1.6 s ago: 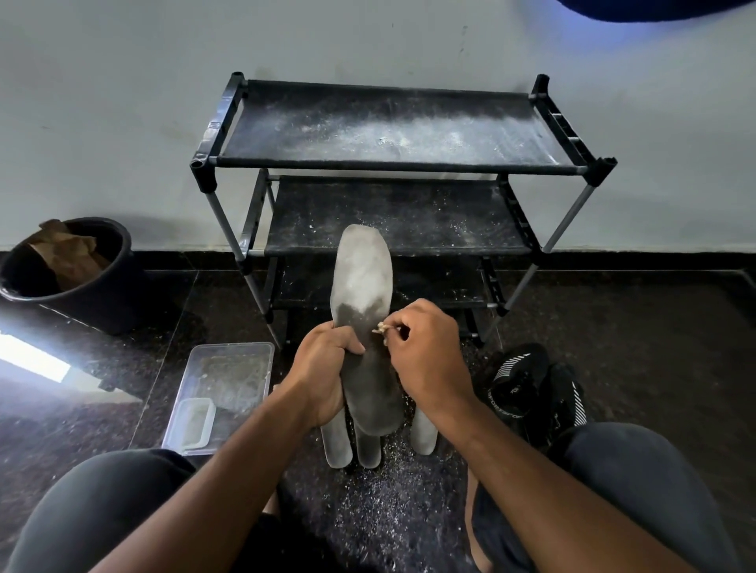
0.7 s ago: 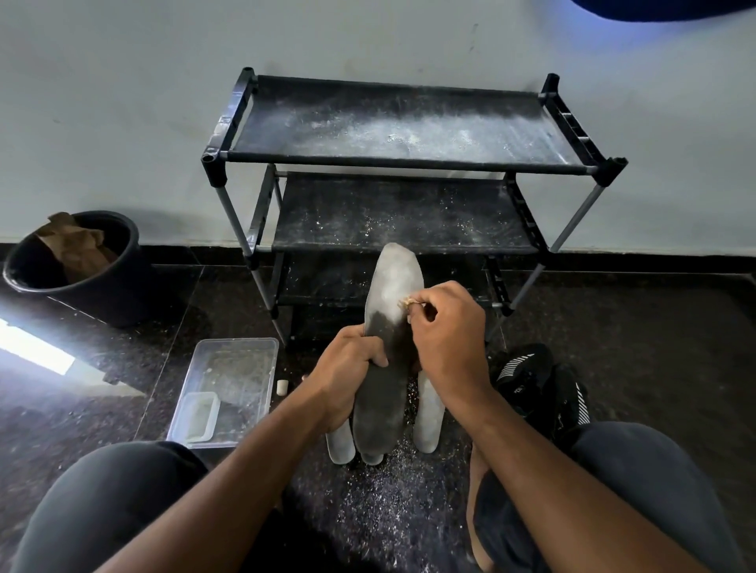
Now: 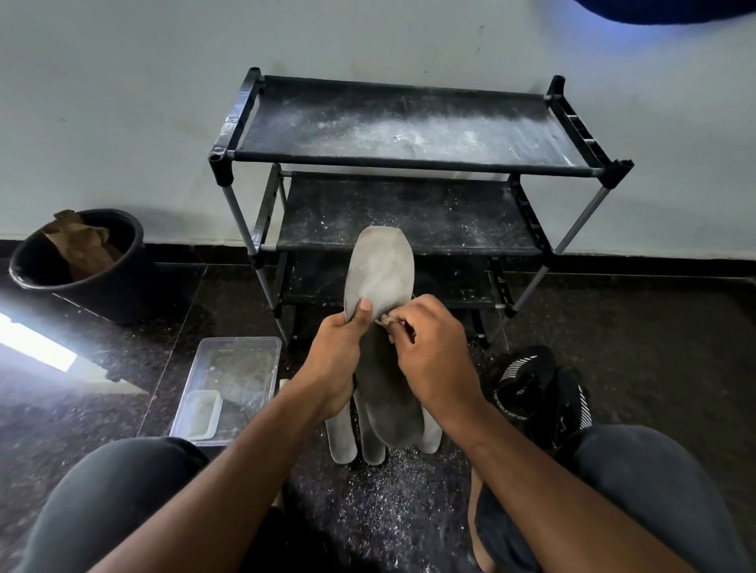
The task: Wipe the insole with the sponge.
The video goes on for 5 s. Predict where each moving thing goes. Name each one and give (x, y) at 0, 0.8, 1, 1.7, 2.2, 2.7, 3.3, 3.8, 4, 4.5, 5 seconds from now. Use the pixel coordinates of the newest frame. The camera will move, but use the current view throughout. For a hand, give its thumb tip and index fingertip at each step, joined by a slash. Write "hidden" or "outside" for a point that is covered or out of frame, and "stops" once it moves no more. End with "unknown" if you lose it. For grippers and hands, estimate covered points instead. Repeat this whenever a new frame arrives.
grey shoe insole: (379, 337) (386, 344) (377, 344) (371, 338) (367, 354) (386, 358) (373, 365) (384, 364) (378, 365) stops
small beige sponge scrap: (385, 320) (404, 305) (383, 320) (386, 320) (368, 337) (397, 315) (369, 332) (377, 320) (376, 320) (369, 336) (368, 333)
left hand: (368, 300)/(394, 319) (376, 305)/(401, 324) (370, 302)/(397, 321) (357, 299)/(390, 318) (344, 284)/(394, 323) (356, 286)/(418, 340) (339, 284)/(398, 357) (347, 289)/(418, 317) (336, 281)/(406, 336) (340, 284)/(410, 323) (336, 289)/(406, 332)
right hand: (393, 320)/(390, 319) (409, 305)/(407, 302) (393, 320)/(388, 319) (395, 320)/(390, 319) (381, 337)/(378, 342) (410, 316)/(401, 319) (383, 331)/(380, 337) (384, 321)/(381, 317) (383, 327)/(375, 309) (378, 334)/(371, 332) (378, 333)/(366, 329)

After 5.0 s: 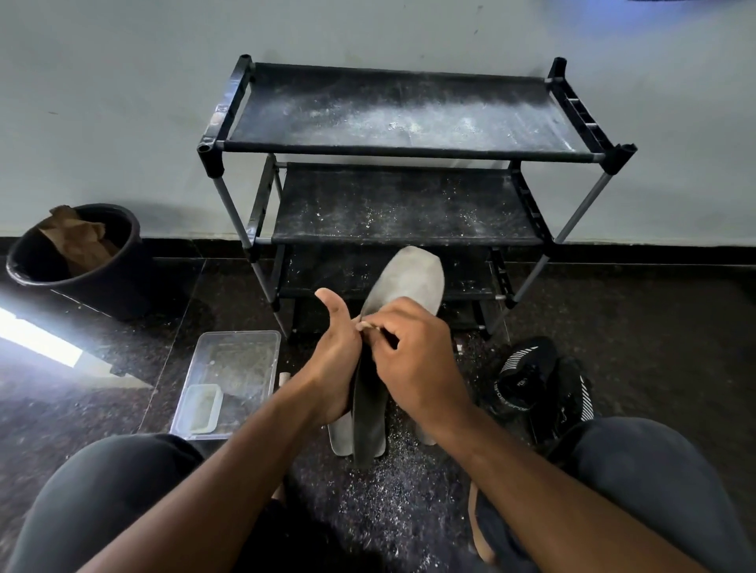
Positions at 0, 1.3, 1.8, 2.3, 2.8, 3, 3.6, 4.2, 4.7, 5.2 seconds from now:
grey shoe insole: (367, 357) (379, 362) (362, 356) (362, 353) (367, 355) (386, 351) (371, 354) (369, 344) (372, 340) (379, 342)
small beige sponge scrap: (361, 326) (373, 319) (359, 329) (360, 332) (368, 321) (382, 307) (370, 324) (375, 318) (380, 313) (397, 306)
left hand: (329, 282)/(401, 325) (352, 290)/(406, 323) (320, 278)/(391, 310) (334, 277)/(394, 312) (346, 285)/(403, 316) (365, 284)/(409, 321) (354, 286)/(398, 325) (366, 288)/(393, 309) (361, 284)/(389, 314) (364, 288)/(391, 322)
right hand: (372, 326)/(360, 322) (379, 315)/(369, 318) (367, 330)/(359, 329) (367, 331)/(364, 336) (376, 323)/(370, 329) (393, 305)/(385, 305) (380, 322)/(377, 329) (383, 318)/(384, 327) (389, 314)/(384, 319) (403, 299)/(400, 306)

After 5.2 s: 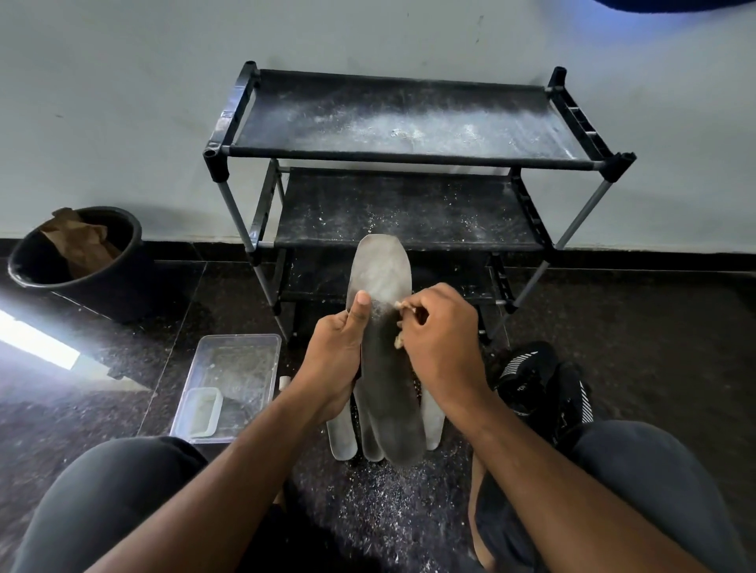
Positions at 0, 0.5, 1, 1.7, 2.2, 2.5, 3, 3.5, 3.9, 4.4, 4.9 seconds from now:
grey shoe insole: (383, 346) (391, 355) (381, 350) (385, 364) (394, 375) (391, 370) (396, 355) (391, 358) (377, 367) (376, 372) (373, 373)
small beige sponge scrap: (400, 311) (400, 310) (377, 310) (381, 324) (384, 327) (381, 326) (388, 313) (385, 319) (363, 329) stops
left hand: (368, 293)/(394, 327) (380, 300)/(404, 330) (347, 285)/(394, 321) (361, 296)/(399, 338) (371, 302)/(407, 342) (365, 304)/(396, 339) (367, 304)/(400, 322) (369, 304)/(397, 320) (346, 289)/(396, 318) (351, 292)/(403, 322) (354, 290)/(405, 326)
right hand: (406, 304)/(403, 310) (407, 299)/(402, 305) (387, 324)/(381, 298) (393, 330)/(384, 323) (391, 323)/(377, 319) (389, 323)/(376, 314) (405, 314)/(393, 306) (396, 322)/(382, 307) (370, 329)/(365, 315) (378, 328)/(371, 326) (377, 325)/(369, 331)

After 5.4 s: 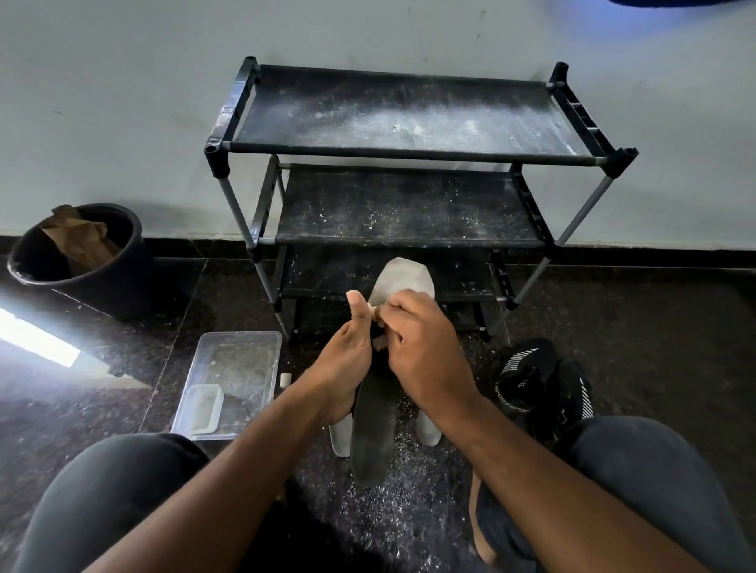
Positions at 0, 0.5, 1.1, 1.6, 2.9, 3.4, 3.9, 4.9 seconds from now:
grey shoe insole: (380, 370) (390, 366) (393, 364) (401, 366) (393, 368) (380, 376) (392, 374) (389, 386)
small beige sponge scrap: (376, 315) (395, 302) (393, 297) (409, 291) (397, 304) (373, 318) (399, 295) (401, 303)
left hand: (359, 289)/(412, 322) (363, 287)/(426, 322) (372, 293)/(425, 321) (388, 296)/(430, 337) (389, 304)/(426, 335) (357, 285)/(411, 319) (401, 326)/(423, 311) (397, 346)/(422, 326)
right hand: (388, 323)/(376, 317) (414, 314)/(399, 298) (406, 298)/(398, 286) (417, 294)/(409, 290) (407, 297)/(403, 297) (375, 326)/(371, 309) (406, 289)/(402, 293) (409, 296)/(401, 302)

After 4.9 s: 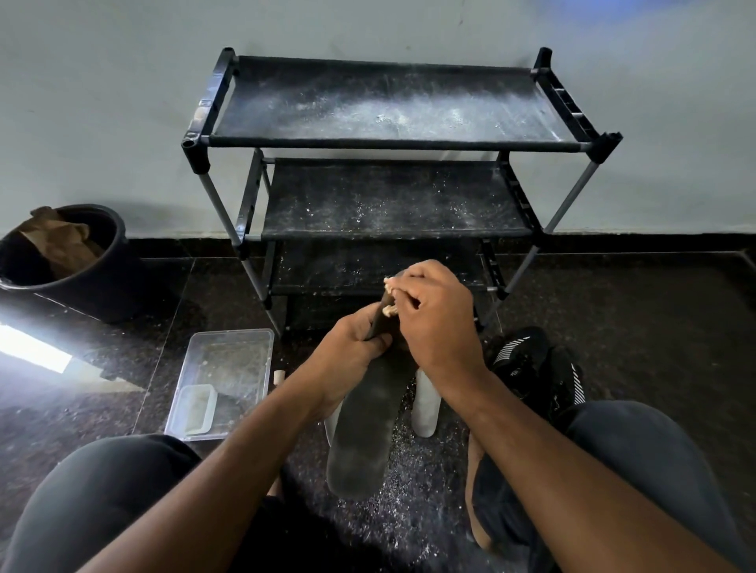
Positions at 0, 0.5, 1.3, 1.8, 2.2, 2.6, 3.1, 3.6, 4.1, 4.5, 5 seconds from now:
grey shoe insole: (379, 379) (380, 380) (375, 383) (373, 382) (372, 387) (374, 388) (370, 391) (369, 392) (372, 390) (368, 394) (371, 377)
small beige sponge scrap: (389, 295) (388, 296) (364, 311) (363, 317) (376, 305) (379, 306) (380, 305) (370, 308) (388, 296) (380, 302) (399, 290)
left hand: (387, 338)/(411, 318) (390, 334)/(411, 314) (371, 343)/(395, 307) (383, 343)/(395, 305) (390, 345)/(404, 301) (393, 343)/(406, 294) (388, 340)/(403, 301) (389, 342)/(405, 308) (389, 329)/(403, 320) (391, 337)/(403, 326) (375, 312)/(388, 313)
right hand: (397, 288)/(389, 294) (397, 288)/(390, 290) (368, 308)/(365, 306) (368, 304)/(364, 307) (386, 291)/(382, 295) (389, 290)/(385, 295) (387, 290)/(383, 293) (383, 294)/(378, 297) (395, 284)/(392, 281) (392, 291)/(382, 292) (404, 280)/(399, 279)

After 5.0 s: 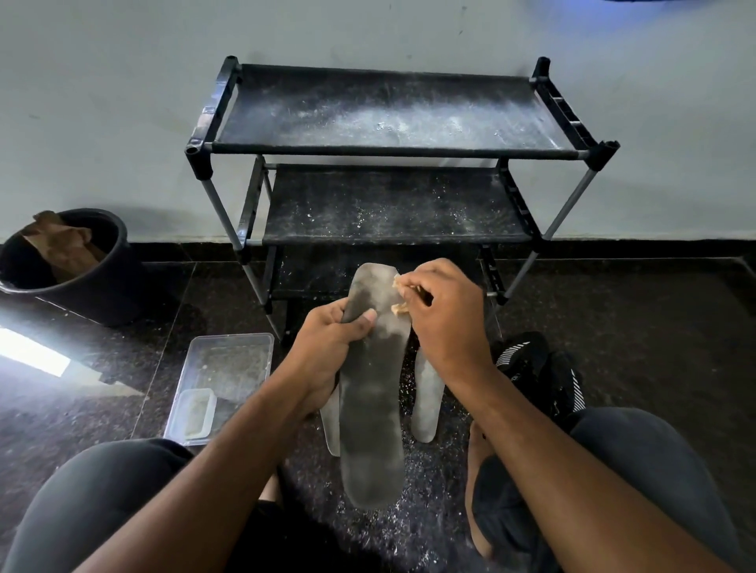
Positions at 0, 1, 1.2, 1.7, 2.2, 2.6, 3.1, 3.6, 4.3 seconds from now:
grey shoe insole: (371, 382) (364, 379) (363, 373) (362, 371) (358, 360) (366, 365) (373, 375) (381, 386) (379, 387)
small beige sponge scrap: (399, 295) (384, 307) (375, 314) (370, 315) (382, 313) (383, 309) (375, 308) (399, 288) (395, 286)
left hand: (375, 317)/(388, 318) (368, 312)/(382, 321) (361, 308)/(378, 314) (358, 306)/(374, 313) (351, 297)/(368, 305) (355, 302)/(374, 310) (371, 309)/(387, 309) (378, 316)/(397, 314) (378, 319)/(396, 318)
right hand: (405, 285)/(400, 284) (388, 308)/(389, 317) (382, 314)/(378, 320) (381, 323)/(369, 322) (396, 315)/(385, 317) (399, 315)/(387, 318) (384, 312)/(377, 311) (408, 293)/(402, 294) (401, 289)/(398, 291)

